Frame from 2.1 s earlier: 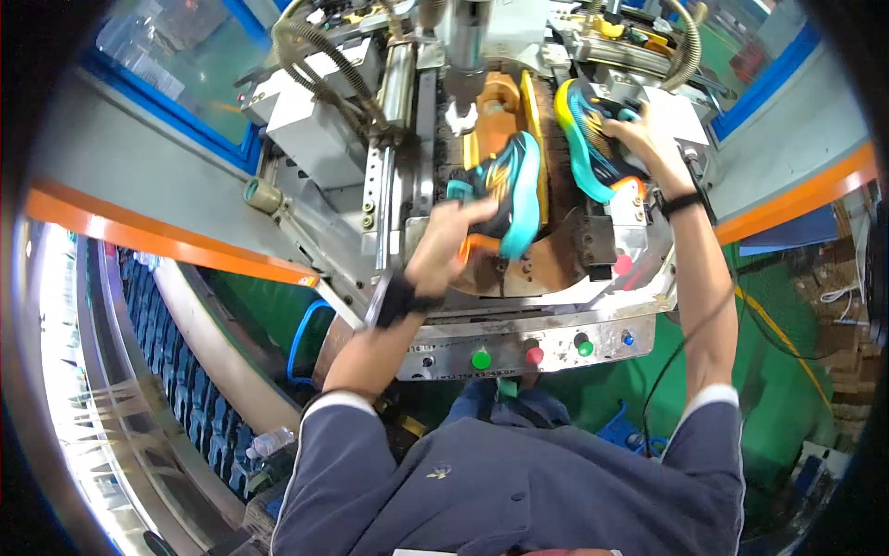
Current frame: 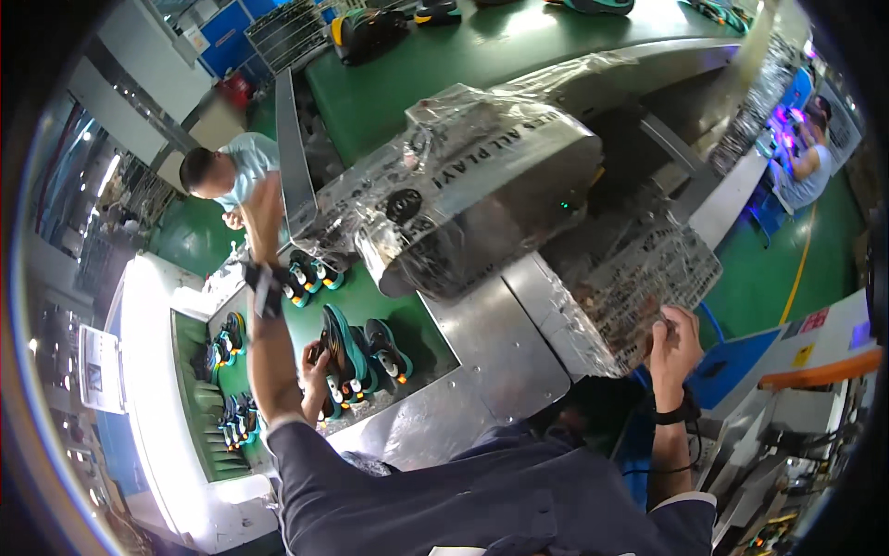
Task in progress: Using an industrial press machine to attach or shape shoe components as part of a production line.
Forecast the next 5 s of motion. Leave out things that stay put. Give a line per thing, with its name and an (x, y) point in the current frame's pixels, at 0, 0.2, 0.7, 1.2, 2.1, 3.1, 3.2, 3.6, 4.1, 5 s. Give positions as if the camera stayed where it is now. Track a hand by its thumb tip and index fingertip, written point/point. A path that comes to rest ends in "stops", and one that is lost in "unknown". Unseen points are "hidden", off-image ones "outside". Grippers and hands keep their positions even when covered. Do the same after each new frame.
black sneaker with teal and yellow sole: hidden hidden hidden hidden (738, 542) (702, 410) (698, 429) (629, 457) (459, 356) (375, 353)
black sneaker with teal sole: (369, 35) (369, 35) (384, 4) (804, 430) outside (757, 529) stops
left hand: (299, 184)/(295, 171) (315, 62)/(296, 70) outside unknown
right hand: (667, 325)/(671, 315) (650, 310)/(653, 303) (652, 310)/(663, 297) (752, 487)/(802, 487) unknown

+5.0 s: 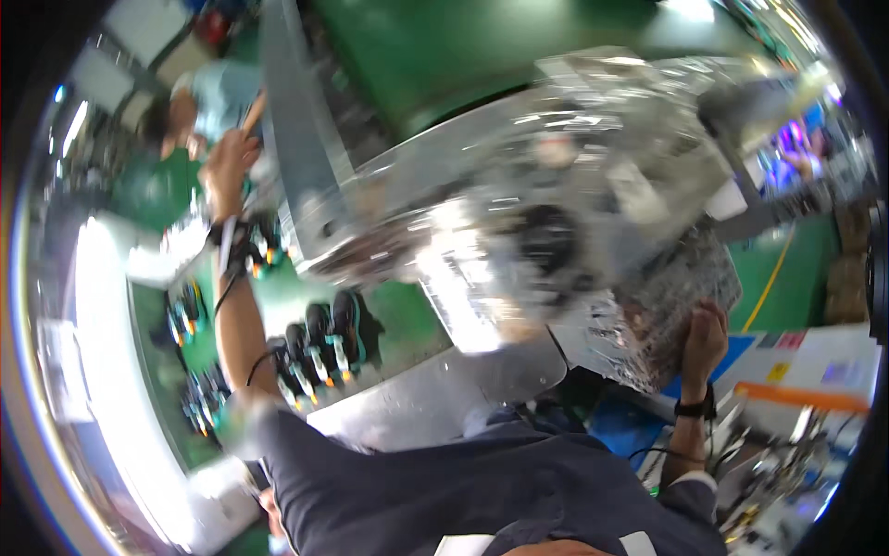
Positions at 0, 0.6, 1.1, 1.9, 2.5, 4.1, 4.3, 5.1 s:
black sneaker with teal sole: (723, 508) (723, 508) (723, 508) (723, 508) (723, 508) (721, 503) (723, 509) (734, 463)
black sneaker with teal and yellow sole: hidden outside outside (747, 279) (701, 331) outside (707, 554) (726, 506)
left hand: (236, 137)/(238, 132) outside outside (759, 218)/(748, 196) (685, 284)/(680, 249) (712, 506)/(721, 494) (721, 504)/(718, 501) (698, 451)/(698, 437)
right hand: (702, 314)/(699, 310) (670, 309)/(681, 312) (662, 321)/(672, 319) (747, 330)/(778, 281) (705, 341)/(736, 294) outside outside (711, 487)/(717, 486)

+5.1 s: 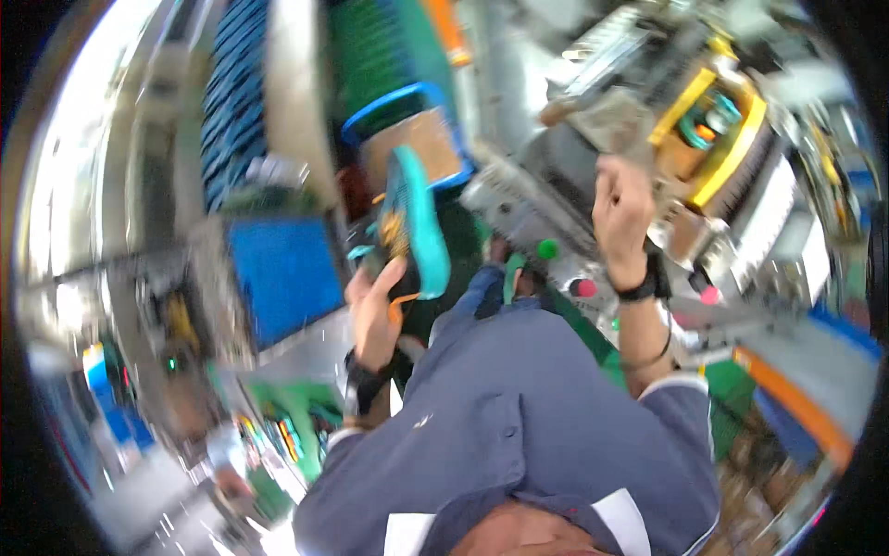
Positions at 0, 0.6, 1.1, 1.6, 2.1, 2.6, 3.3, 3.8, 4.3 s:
black sneaker with teal sole: (406, 225) (356, 359) (328, 409) (323, 389) (320, 412) stops
black sneaker with teal sole: hidden hidden hidden hidden (128, 392) (114, 350) (199, 326) (223, 312) (206, 314)
left hand: (397, 263)/(395, 244) (366, 360)/(367, 356) (337, 396)/(337, 400) (323, 397)/(323, 401) (132, 425)/(134, 431) (117, 353)/(127, 368) (189, 378)/(168, 356) (216, 326)/(199, 313) (203, 337)/(193, 322)
right hand: (609, 170)/(613, 157) (550, 200)/(549, 190) (458, 183)/(462, 165) (297, 202)/(290, 189) (223, 268)/(218, 264) (226, 275)/(221, 274) (186, 307)/(182, 259) (220, 348)/(195, 292) (221, 323)/(206, 296)

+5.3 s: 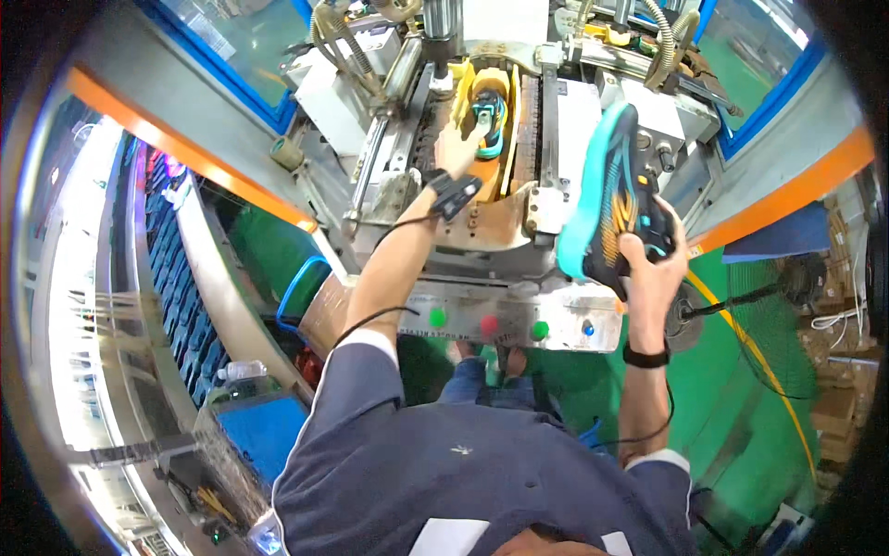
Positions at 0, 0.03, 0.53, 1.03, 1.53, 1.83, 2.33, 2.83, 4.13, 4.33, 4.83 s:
black sneaker with teal and yellow sole: (488, 118) (484, 116) (476, 137) (284, 294) (319, 391) (344, 464) (339, 550) outside hidden hidden hidden
black sneaker with teal sole: (615, 202) (624, 201) (583, 111) (495, 130) (485, 125) stops
black sneaker with teal sole: hidden hidden hidden hidden hidden hidden hidden hidden outside (178, 544) (183, 500)
left hand: (484, 129)/(466, 125) (490, 128)/(470, 124) (469, 149)/(471, 148) (296, 353)/(289, 334) (356, 412)/(347, 402) (378, 459)/(373, 453) (359, 532)/(364, 530) outside outside (190, 552)/(179, 550) (206, 523)/(180, 517)
right hand: (622, 231)/(648, 196) (633, 232)/(659, 200) (584, 108)/(606, 103) (491, 112)/(508, 102) (422, 298)/(416, 294) (428, 286)/(424, 280) (254, 368)/(248, 360) (223, 398)/(212, 388) (236, 455)/(224, 453) (237, 458)/(225, 455) (215, 474)/(186, 450)

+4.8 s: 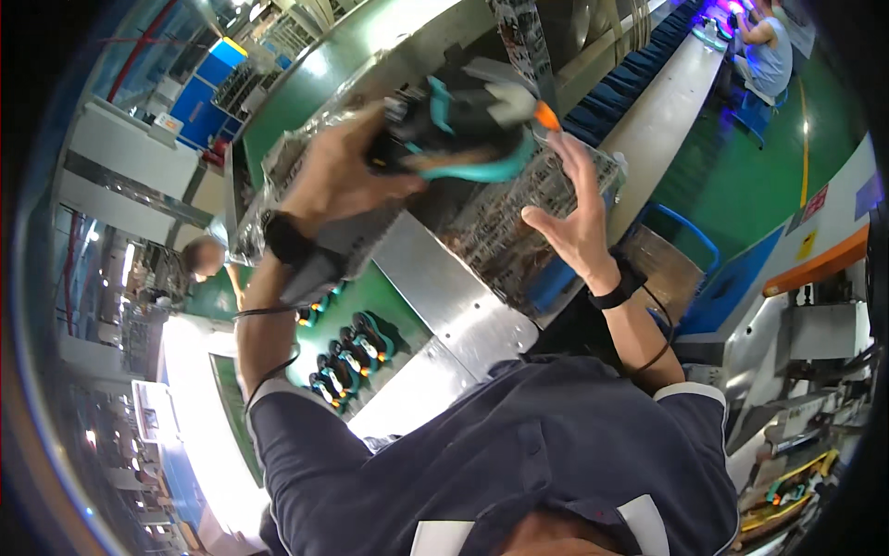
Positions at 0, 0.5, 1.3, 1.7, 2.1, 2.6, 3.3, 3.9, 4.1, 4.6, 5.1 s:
black sneaker with teal sole: (796, 470) (796, 470) (796, 470) (796, 470) (796, 470) (798, 474) (796, 458) (729, 431) (677, 445) (464, 381) (388, 314)
black sneaker with teal sole: (451, 135) (522, 219) (578, 276) (602, 302) (756, 491) outside (790, 473) stops
left hand: (408, 177)/(395, 115) (505, 235)/(487, 177) (504, 212)/(472, 164) (495, 207)/(484, 180) (740, 490)/(750, 471) (789, 484)/(794, 458) (765, 444)/(768, 420) (668, 419)/(672, 407) (635, 427)/(636, 418) (473, 369)/(473, 365) (416, 311)/(414, 315)
right hand: (527, 204)/(559, 148) (529, 237)/(539, 172) (532, 197)/(552, 163) (609, 327)/(644, 303) (726, 522)/(754, 513) unknown

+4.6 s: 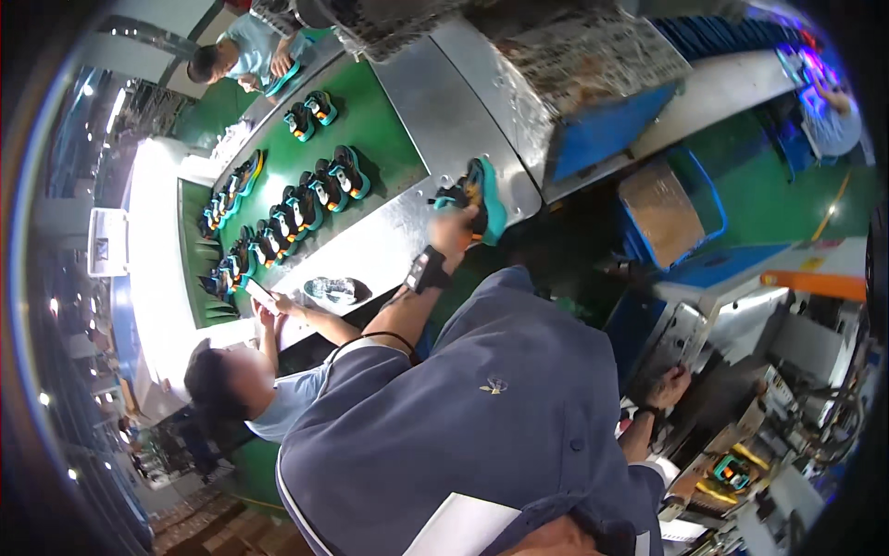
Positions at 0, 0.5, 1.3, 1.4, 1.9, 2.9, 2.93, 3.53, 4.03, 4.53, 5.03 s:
black sneaker with teal sole: (475, 202) (394, 137) (403, 129) (403, 129) (403, 129) (403, 129) (403, 129) hidden hidden hidden hidden
black sneaker with teal and yellow sole: hidden hidden outside outside outside (589, 51) (589, 56) (594, 63) (744, 376) (637, 532) (698, 492)
left hand: (474, 208)/(473, 206) (418, 151)/(414, 155) unknown
right hand: (677, 369)/(683, 365) (728, 286)/(734, 287) (649, 57)/(650, 53) (647, 58)/(649, 53) (648, 58)/(651, 50) (592, 80)/(631, 39) (587, 86)/(627, 51) (587, 62)/(619, 54) (733, 437)/(755, 447) (646, 552)/outside (718, 511)/(707, 522)

